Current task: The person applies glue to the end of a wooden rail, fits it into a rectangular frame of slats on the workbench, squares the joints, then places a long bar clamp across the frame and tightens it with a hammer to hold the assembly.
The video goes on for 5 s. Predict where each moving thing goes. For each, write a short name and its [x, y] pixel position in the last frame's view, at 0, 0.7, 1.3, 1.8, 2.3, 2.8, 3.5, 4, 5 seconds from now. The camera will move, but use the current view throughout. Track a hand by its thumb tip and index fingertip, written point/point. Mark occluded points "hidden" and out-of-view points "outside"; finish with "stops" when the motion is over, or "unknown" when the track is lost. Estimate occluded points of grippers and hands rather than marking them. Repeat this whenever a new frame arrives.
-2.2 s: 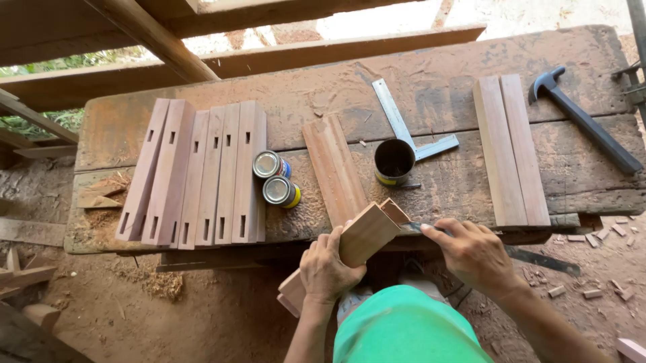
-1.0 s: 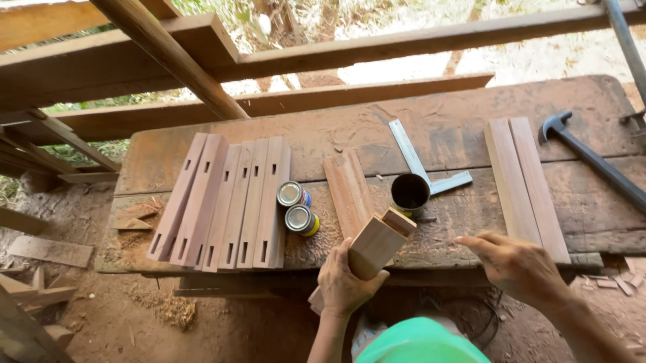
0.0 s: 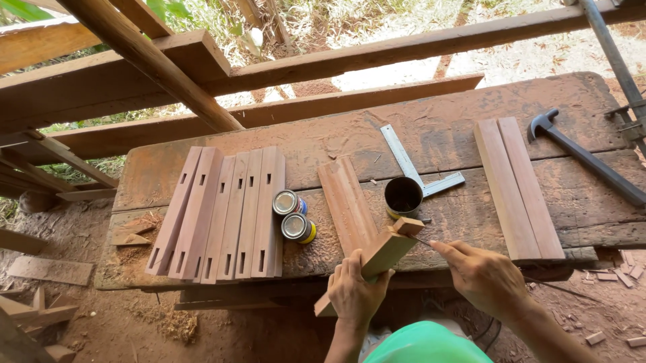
wooden rail with tenons: [370, 265] [365, 265] [357, 265] [360, 273] [359, 276] [356, 278] [352, 274] [345, 275] [262, 335]
flat metal glue-spreading blade: [500, 268] [486, 273] [486, 271] [446, 269] [501, 281] [476, 282] [474, 286] [459, 286] [414, 235]
left hand: [387, 267]/[359, 251] [383, 265]/[354, 247] [366, 263]/[362, 249] [371, 270]/[364, 254] [368, 274]/[364, 260] [365, 279]/[365, 264] [357, 280]/[359, 268] [349, 280]/[353, 265] [268, 337]/[239, 329]
right hand: [456, 259]/[440, 240] [438, 271]/[422, 263] [447, 259]/[434, 249] [416, 256]/[415, 240] [457, 264]/[446, 252] [438, 258]/[431, 248] [432, 275]/[417, 256] [431, 288]/[412, 269] [391, 242]/[384, 235]

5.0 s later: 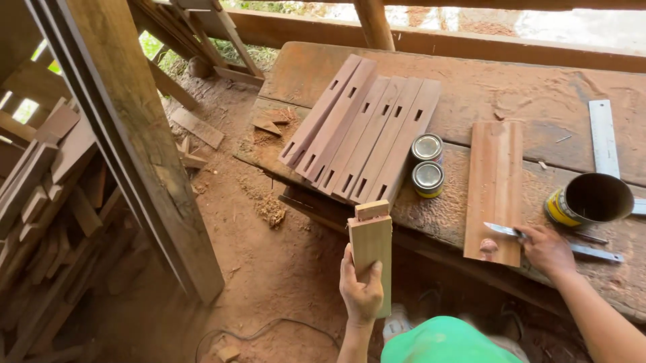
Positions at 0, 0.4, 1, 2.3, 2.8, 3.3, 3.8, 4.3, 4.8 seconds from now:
wooden rail with tenons: [371, 260] [392, 236] outside hidden outside outside outside outside outside
left hand: [376, 264]/[353, 243] [396, 240]/[391, 229] outside/[644, 328] outside outside outside outside outside outside
right hand: [524, 238]/[518, 227] [544, 254]/[552, 238] outside unknown

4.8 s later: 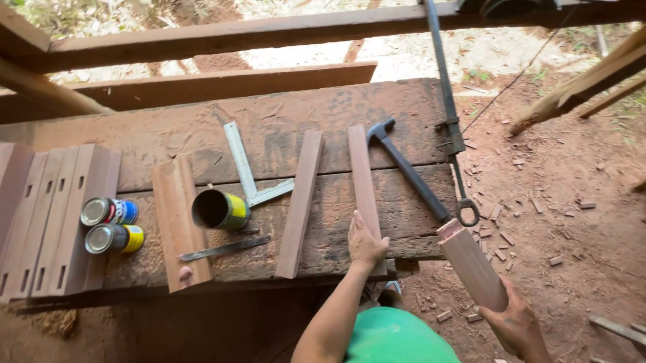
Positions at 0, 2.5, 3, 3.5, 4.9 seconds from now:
wooden rail with tenons: [481, 282] hidden hidden hidden [393, 267]
mortised wooden slat: [366, 198] [365, 211] [365, 210] [406, 198] [405, 194]
dark claw hammer: [408, 170] [264, 169] stops
left hand: [387, 238]/[353, 213] [271, 214]/[260, 214] [387, 231]/[350, 210] [422, 222]/[395, 195] [308, 246]/[320, 253]

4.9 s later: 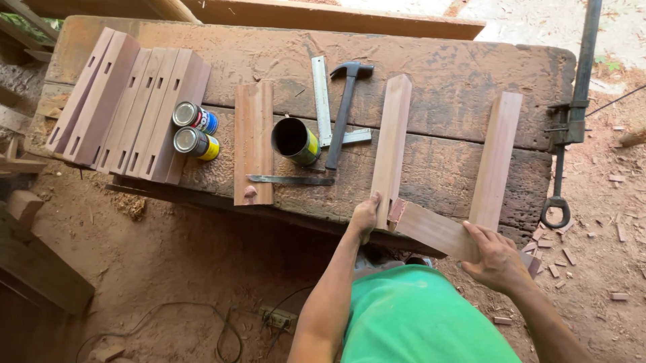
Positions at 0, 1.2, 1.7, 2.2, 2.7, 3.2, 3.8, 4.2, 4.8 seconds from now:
wooden rail with tenons: [459, 239] [451, 233] [440, 231] [433, 232] [428, 235] [434, 237] [432, 235] [431, 234] [431, 229]
mortised wooden slat: [493, 169] [493, 169] [493, 169] [493, 169] [493, 169] [518, 183] [517, 190] [518, 184] [542, 174]
left hand: [375, 195]/[384, 205] [369, 197]/[373, 197] [362, 195]/[367, 202] [386, 242]/[387, 202] [404, 246]/[417, 213] [399, 243]/[417, 212] [400, 242]/[420, 214] [401, 241]/[420, 214] [414, 242]/[423, 209]
right hand: [464, 266]/[467, 222] [456, 258]/[449, 212] [441, 254]/[434, 214] [435, 252]/[432, 214] [500, 201]/[516, 193] [504, 220]/[521, 207] [506, 215]/[512, 208] [521, 205]/[522, 196] [519, 196]/[538, 187]

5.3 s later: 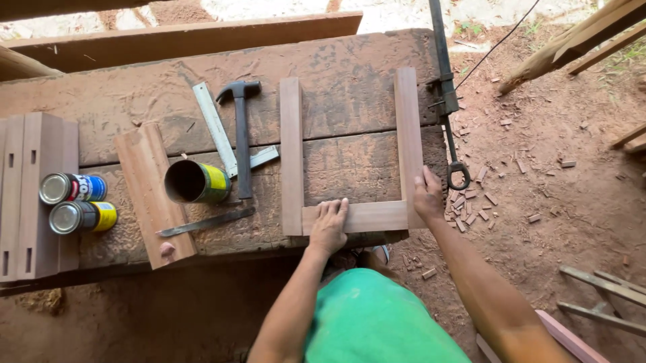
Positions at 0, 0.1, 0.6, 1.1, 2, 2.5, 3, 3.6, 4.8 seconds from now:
mortised wooden slat: [410, 147] [411, 149] [411, 150] [411, 142] [409, 139] [396, 143] [396, 143] [401, 142] [402, 142]
dark claw hammer: [242, 139] [242, 139] [242, 139] [242, 139] [242, 139] [242, 139] [244, 125] [423, 276] [424, 291]
left hand: [340, 232]/[344, 201] [341, 232]/[345, 201] [312, 241]/[282, 214] [327, 246]/[288, 215] [322, 238]/[296, 211] [233, 284]/[232, 279] [210, 300]/[206, 296] [319, 222]/[284, 194] [312, 235]/[286, 204]
right hand: [416, 180]/[423, 168] [420, 190]/[425, 174] [398, 231]/[430, 200] [400, 237]/[434, 195] [396, 224]/[431, 191] [256, 183]/[262, 168] [230, 152]/[239, 158] [390, 276]/[393, 259] [383, 287]/[386, 273]

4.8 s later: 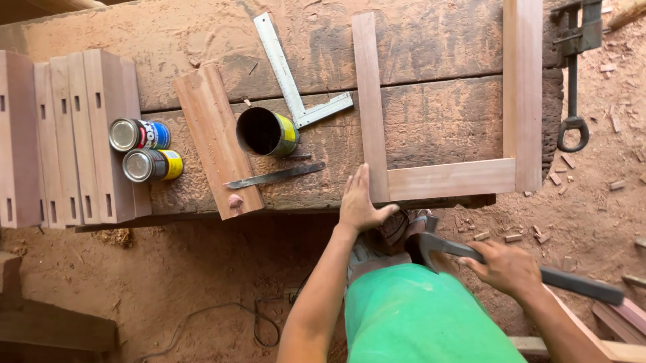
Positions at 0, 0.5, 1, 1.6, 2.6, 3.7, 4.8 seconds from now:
mortised wooden slat: [371, 107] [373, 109] [380, 114] [389, 111] [371, 112] [370, 113] [377, 117]
dark claw hammer: [515, 265] [523, 317] [558, 299] [599, 251] [538, 252] [420, 75] [420, 75]
left hand: [392, 199]/[362, 163] [388, 204]/[373, 177] [488, 182]/[476, 173] [534, 179]/[504, 137] [368, 180]/[354, 172] [386, 189]/[364, 177] [368, 206]/[361, 203]
right hand: [466, 257]/[468, 242] [495, 292]/[499, 289] [518, 271]/[526, 260] [543, 244]/[552, 235] [515, 233]/[514, 234] [532, 175]/[534, 169] [559, 116]/[563, 123]

